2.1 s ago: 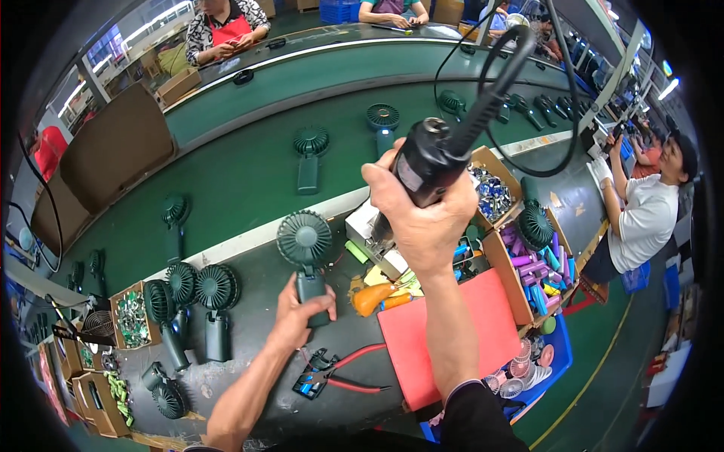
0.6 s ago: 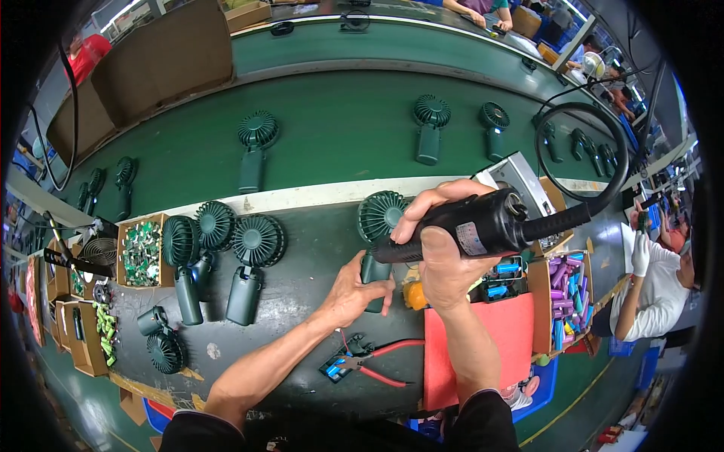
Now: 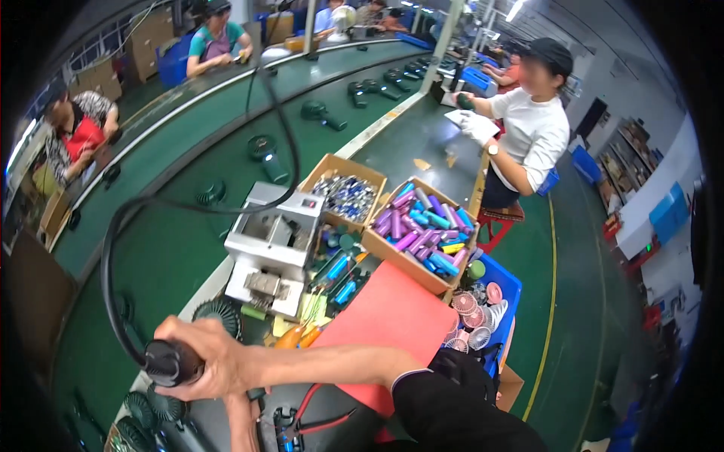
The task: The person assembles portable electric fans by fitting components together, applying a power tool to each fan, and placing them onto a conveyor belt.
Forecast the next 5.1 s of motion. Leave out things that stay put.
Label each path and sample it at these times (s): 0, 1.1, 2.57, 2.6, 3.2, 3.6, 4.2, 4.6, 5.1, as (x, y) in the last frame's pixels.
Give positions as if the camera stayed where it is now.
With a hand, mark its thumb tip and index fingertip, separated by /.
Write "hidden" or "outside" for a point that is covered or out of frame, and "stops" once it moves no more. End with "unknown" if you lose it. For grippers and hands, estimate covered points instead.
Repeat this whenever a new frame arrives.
black corded electric screwdriver: (172, 362) (221, 280) (255, 263) (263, 255) (276, 228) (266, 225) (246, 243) (242, 246) (205, 309)
dark green handheld fan: (224, 333) (200, 351) (194, 333) (195, 324) (190, 209) stops
dark green handheld fan: (126, 316) (126, 316) (126, 316) (126, 316) (170, 252) (185, 289) (206, 341) (206, 343) (199, 350)
left hand: (238, 366)/(250, 360) (250, 358)/(244, 347) (240, 342)/(232, 333) (236, 329)/(228, 319) (188, 260)/(166, 255) (203, 298)/(194, 295) (253, 357)/(238, 345) (254, 353)/(247, 343) (253, 354)/(249, 344)
right hand: (166, 391)/(157, 346) (195, 283)/(198, 246) (202, 293)/(202, 254) (219, 275)/(226, 233) (233, 244)/(241, 206) (220, 238)/(230, 210) (210, 249)/(220, 214) (220, 226)/(221, 212) (189, 315)/(187, 264)

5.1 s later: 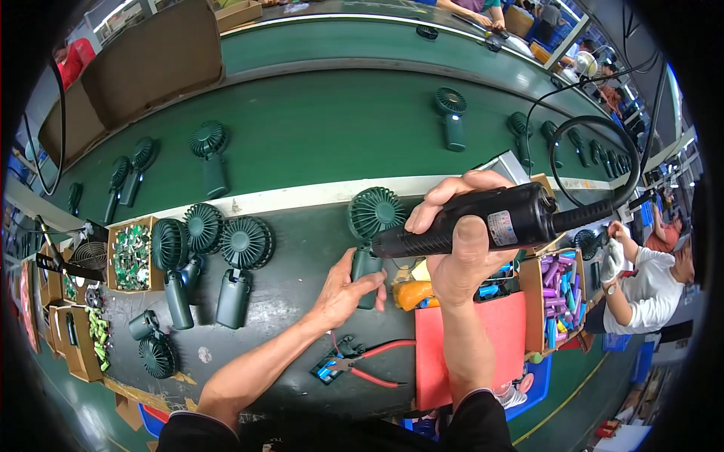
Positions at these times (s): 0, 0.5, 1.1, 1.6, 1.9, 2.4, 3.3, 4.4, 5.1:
black corded electric screwdriver: (469, 224) (395, 197) (386, 210) (562, 213) (532, 200) (490, 208) (451, 213) (520, 193) (529, 194)
dark green handheld fan: (372, 241) (404, 286) (434, 259) (398, 237) (389, 239) (375, 234) (368, 238) (439, 112) (439, 112)
dark green handheld fan: (210, 156) (210, 156) (210, 156) (210, 156) (210, 156) (210, 156) (210, 156) hidden (381, 245)
left hand: (382, 274)/(379, 262) (368, 283)/(363, 261) (363, 279)/(366, 268) (376, 274)/(372, 261) (376, 276)/(372, 261) (377, 271)/(373, 256) (378, 272)/(363, 248) (314, 152)/(316, 147) (373, 284)/(365, 264)
right hand: (456, 216)/(478, 170) (352, 214)/(391, 178) (344, 225)/(393, 191) (538, 188)/(554, 167) (510, 177)/(520, 165) (453, 193)/(485, 165) (415, 205)/(437, 179) (498, 205)/(526, 171) (496, 177)/(520, 165)

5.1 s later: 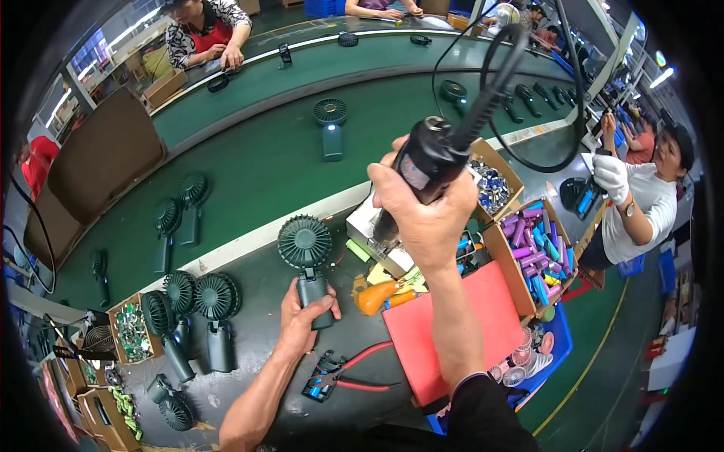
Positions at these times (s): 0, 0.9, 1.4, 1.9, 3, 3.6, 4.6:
black corded electric screwdriver: (419, 172) (343, 231) (318, 244) (288, 250) (279, 349) (276, 346) (383, 196)
dark green handheld fan: (308, 266) (281, 267) (315, 307) (337, 264) (281, 260) (277, 258) (295, 259)
left hand: (332, 300)/(321, 284) (337, 296)/(332, 281) (330, 307)/(328, 287) (324, 305)/(330, 296) (291, 279)/(279, 268) (291, 277)/(286, 270) (327, 289)/(321, 273)
right hand: (376, 170)/(398, 148) (312, 244)/(339, 182) (266, 265)/(293, 234) (250, 277)/(275, 228) (256, 369)/(246, 362) (250, 373)/(245, 347) (362, 175)/(366, 145)

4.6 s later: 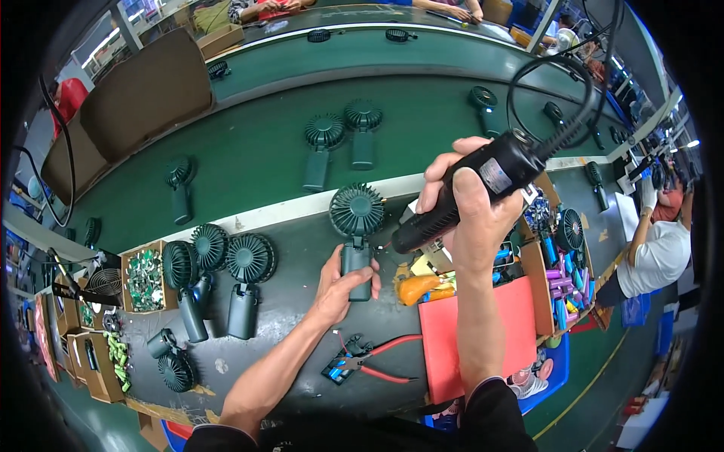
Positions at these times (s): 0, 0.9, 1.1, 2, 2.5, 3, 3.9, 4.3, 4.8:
black corded electric screwdriver: (473, 190) (441, 203) (442, 202) (544, 194) (535, 189) (494, 170) (430, 222) (403, 231) (402, 237)
dark green handheld fan: (358, 235) (365, 235) (366, 234) (346, 101) (361, 117) stops
dark green handheld fan: (321, 147) (321, 147) (321, 147) (321, 147) (423, 140) (368, 246) (359, 244) (352, 248) (363, 277)
left hand: (371, 271)/(366, 254) (385, 270)/(372, 243) (391, 264)/(387, 238) (337, 139)/(327, 116) (378, 145)/(351, 131) (373, 284)/(365, 260) (377, 278)/(377, 264) (383, 281)/(379, 267) (370, 284)/(371, 265)
right hand: (461, 166)/(463, 138) (443, 175)/(450, 159) (449, 173)/(449, 152) (532, 172)/(550, 149) (468, 177)/(500, 142) (453, 164)/(480, 141) (406, 232)/(429, 168) (389, 227)/(410, 182) (343, 251)/(364, 209)

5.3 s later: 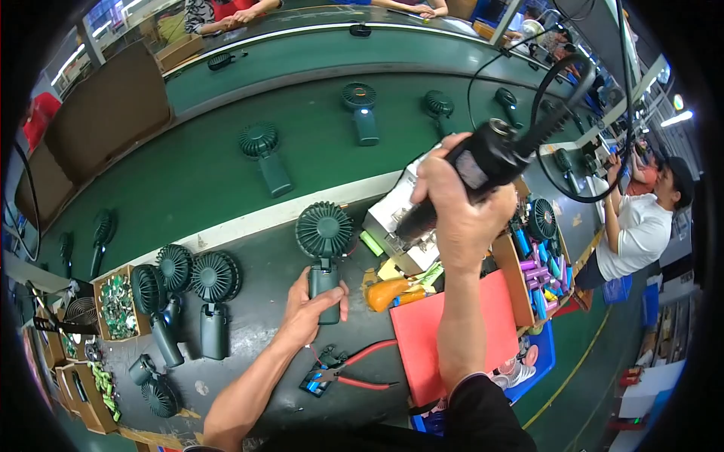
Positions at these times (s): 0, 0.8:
black corded electric screwdriver: (466, 175) (397, 205)
right hand: (433, 161)/(448, 146) (373, 194)/(387, 157)

